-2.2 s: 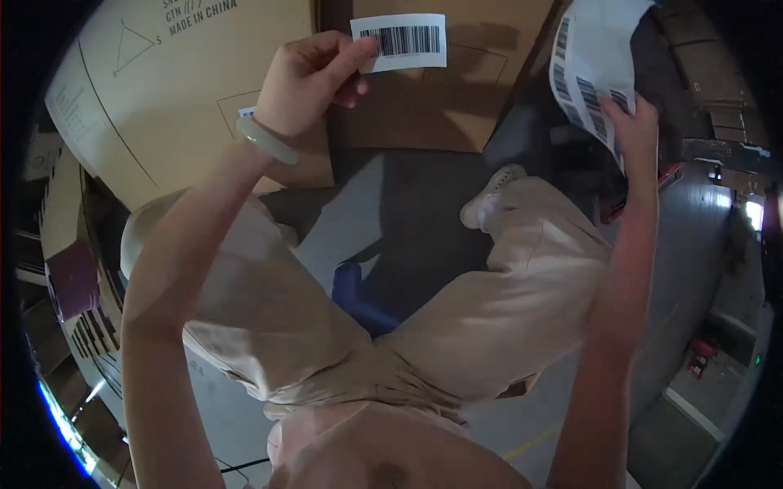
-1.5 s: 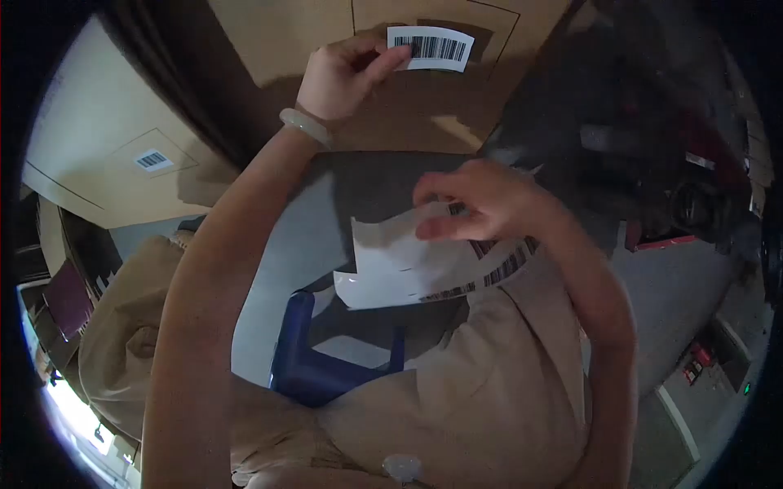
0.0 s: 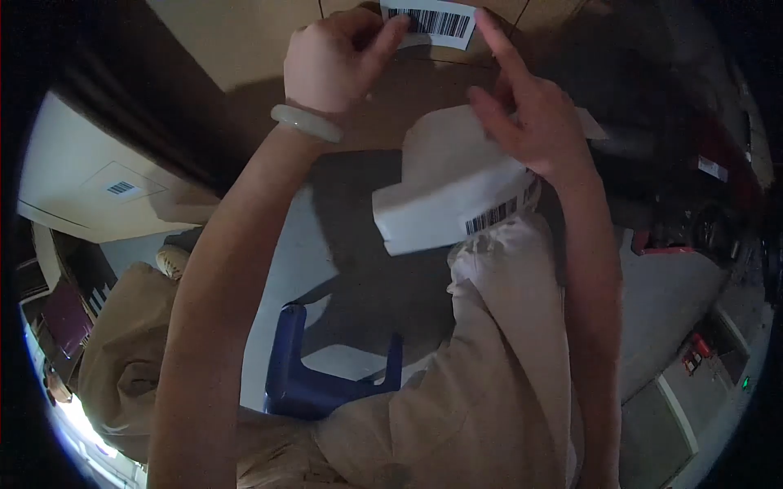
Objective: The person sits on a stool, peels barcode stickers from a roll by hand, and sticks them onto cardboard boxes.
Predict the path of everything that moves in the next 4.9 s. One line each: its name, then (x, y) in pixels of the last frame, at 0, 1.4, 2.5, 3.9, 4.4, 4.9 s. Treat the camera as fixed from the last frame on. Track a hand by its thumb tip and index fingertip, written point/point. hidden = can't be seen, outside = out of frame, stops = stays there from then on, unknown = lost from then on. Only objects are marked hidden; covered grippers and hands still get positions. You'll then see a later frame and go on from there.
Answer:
white barcode label sheet: (455, 181) (581, 2) hidden hidden hidden hidden
barcode sticker: (429, 23) (412, 32) hidden hidden hidden hidden
flattened cardboard carton: (367, 79) outside hidden hidden hidden hidden

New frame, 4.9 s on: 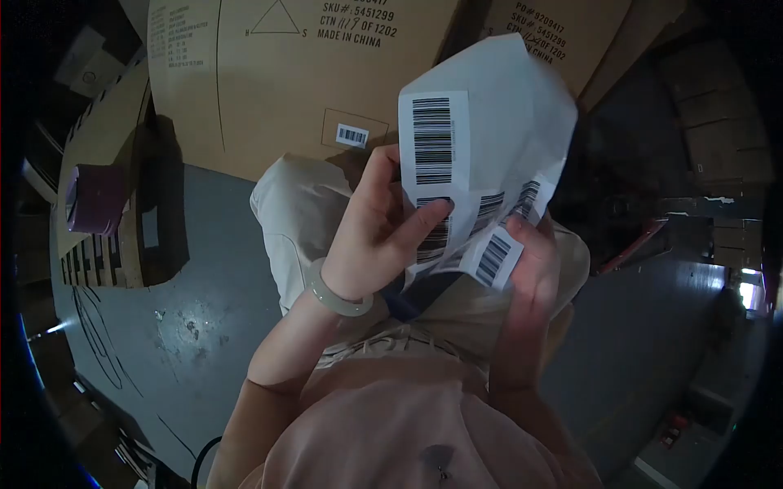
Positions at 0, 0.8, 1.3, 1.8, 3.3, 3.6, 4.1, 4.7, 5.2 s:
white barcode label sheet: (483, 153) (481, 233) (474, 255) (482, 251) (526, 188) (619, 179) (518, 210) (523, 187) (528, 176)
barcode sticker: hidden hidden hidden (443, 218) (432, 202) (467, 160) (522, 135) (527, 126) (527, 125)
left hand: (442, 200)/(427, 157) (464, 260)/(453, 191) (454, 235)/(450, 218) (440, 211)/(440, 208) (407, 190)/(407, 207) (453, 165)/(444, 173) (517, 132)/(511, 130) (525, 124)/(515, 123) (525, 124)/(516, 123)
right hand: (511, 220)/(502, 178) (499, 238)/(485, 201) (494, 235)/(489, 200) (496, 234)/(497, 198) (555, 230)/(560, 222) (644, 203)/(649, 183) (519, 184)/(515, 180) (524, 160)/(521, 147) (534, 153)/(540, 129)

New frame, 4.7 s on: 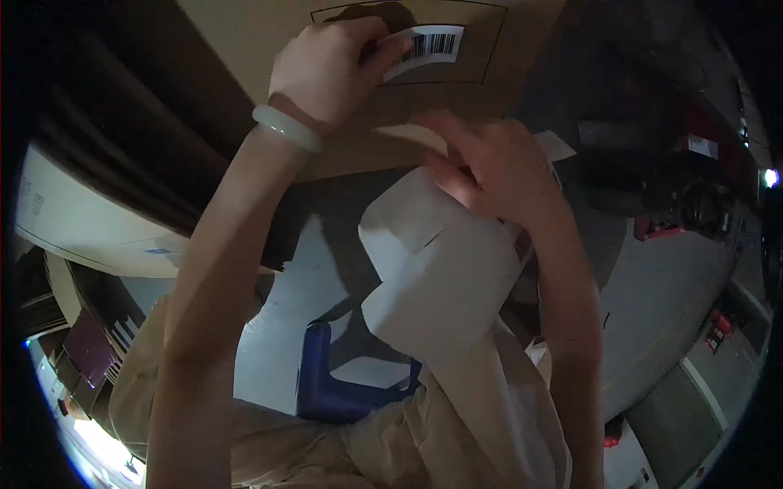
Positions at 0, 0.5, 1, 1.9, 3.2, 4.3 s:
white barcode label sheet: (440, 263) (453, 226) (466, 199) (453, 183) (427, 143) (475, 102)
barcode sticker: (422, 48) (414, 50) (415, 59) (407, 74) (411, 40) (396, 60)
flattened cardboard carton: (379, 86) (379, 86) (379, 86) (379, 86) (379, 86) (351, 76)
left hand: (409, 50)/(384, 54) (401, 54)/(380, 57) (401, 70)/(396, 70) (386, 76)/(388, 75) (405, 39)/(364, 40) (329, 71)/(313, 45)
right hand: (439, 160)/(423, 124) (470, 125)/(470, 46) (483, 106)/(483, 37) (472, 121)/(460, 64) (443, 52)/(449, 49) (479, 48)/(496, 51)

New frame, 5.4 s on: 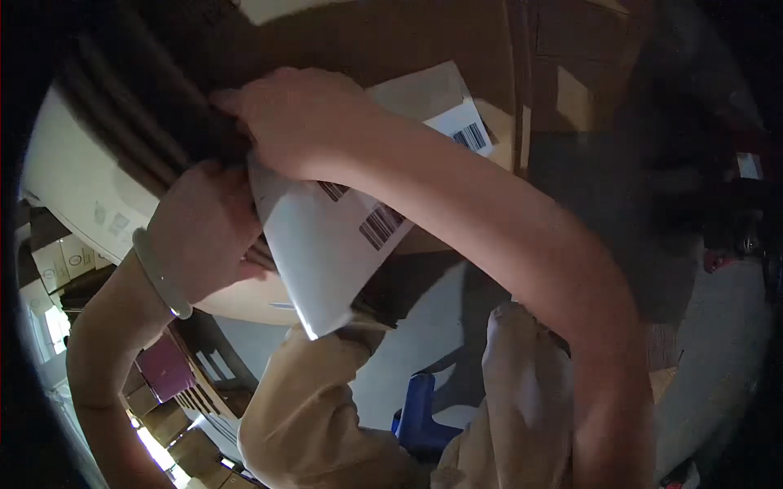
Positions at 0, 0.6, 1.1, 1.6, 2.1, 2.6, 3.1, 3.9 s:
white barcode label sheet: (343, 226) (453, 194) (501, 215) (492, 215) (457, 241) (499, 206) (479, 230) (497, 273)
stack of flattened cartons: (116, 177) (151, 198) (231, 249) stops
left hand: (272, 268)/(263, 213) (291, 210)/(253, 190) (456, 297)/(442, 227) (459, 221)/(438, 149) (403, 203)/(377, 138) (432, 215)/(463, 209) (513, 291)/(519, 249) (495, 215)/(496, 219)
right hand: (261, 114)/(261, 96) (469, 90)/(484, 80) (544, 127)/(546, 118) (553, 273)/(532, 241) (548, 290)/(534, 271) (531, 260)/(526, 250) (522, 286)/(515, 276) (540, 264)/(527, 254)

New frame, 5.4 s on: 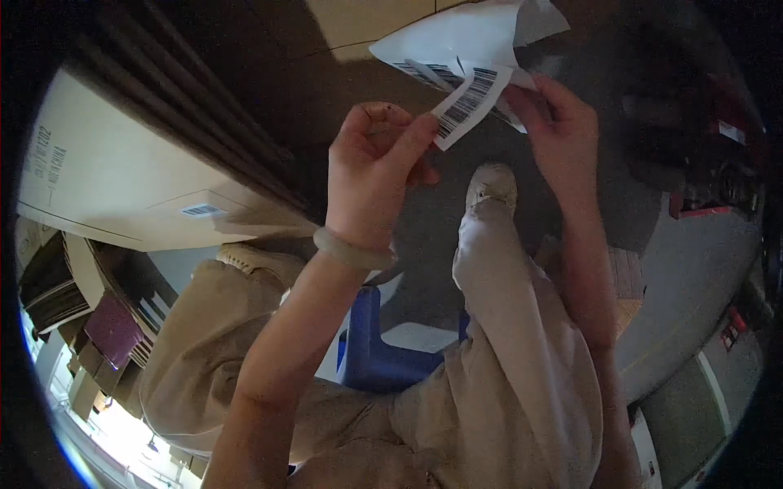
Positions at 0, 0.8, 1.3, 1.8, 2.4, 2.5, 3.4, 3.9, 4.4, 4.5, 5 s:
white barcode label sheet: (471, 46) (487, 149) (424, 117) (414, 115) (426, 115) (419, 110) (457, 57) (435, 20) (341, 65) (356, 69) (478, 47)
barcode sticker: (467, 104) (347, 20) outside outside outside outside (319, 9) (319, 9) hidden hidden hidden
stack of flattened cartons: (135, 165) (135, 165) (135, 165) (135, 165) (135, 165) (135, 165) (135, 165) (115, 175) (57, 128) hidden (141, 130)
flattened cardboard carton: (330, 61) (330, 61) (330, 61) (330, 61) (330, 61) (330, 61) (307, 29) outside (217, 16) (185, 44) hidden
left hand: (427, 119)/(413, 107) (321, 37)/(290, 12) (316, 17)/outside (323, 15)/outside (308, 16)/(255, 13) (311, 15)/(256, 12) (231, 61)/(221, 29) (142, 53)/(133, 32) (179, 5)/outside outside (374, 90)/(329, 22)
right hand: (510, 94)/(511, 81) (461, 94)/(437, 59) (382, 14)/(412, 30) (375, 5)/(409, 22) (383, 3)/(430, 27) outside/(427, 22) outside outside outside outside outside

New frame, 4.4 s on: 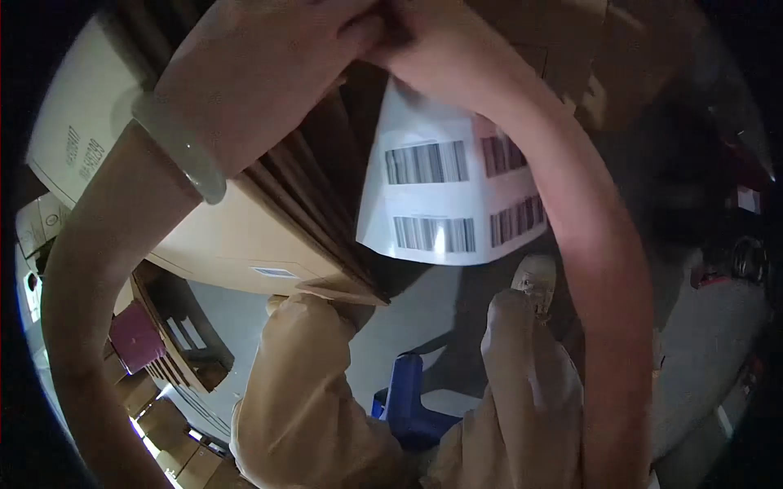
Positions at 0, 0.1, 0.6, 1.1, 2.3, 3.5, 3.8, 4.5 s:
white barcode label sheet: (447, 177) (468, 193) (572, 202) (615, 215) (582, 269) (598, 224) (624, 198) (566, 239)
barcode sticker: hidden hidden hidden hidden hidden (584, 200) (584, 179) (553, 157)
stack of flattened cartons: (141, 159) (133, 149) (220, 195) stops
flattened cardboard carton: (349, 110) (318, 132) hidden hidden hidden hidden hidden hidden
left hand: (295, 74)/(283, 43) (312, 67)/(301, 36) (503, 238)/(459, 152) (604, 201)/(584, 98) (588, 236)/(587, 232) (577, 198)/(566, 196) (562, 167)/(557, 171) (486, 163)/(508, 159)
right hand: (360, 57)/(378, 52) (402, 38)/(411, 40) (675, 113)/(656, 83) (665, 252)/(649, 202) (606, 255)/(604, 235) (611, 243)/(611, 225) (651, 236)/(659, 225) (570, 201)/(574, 208)

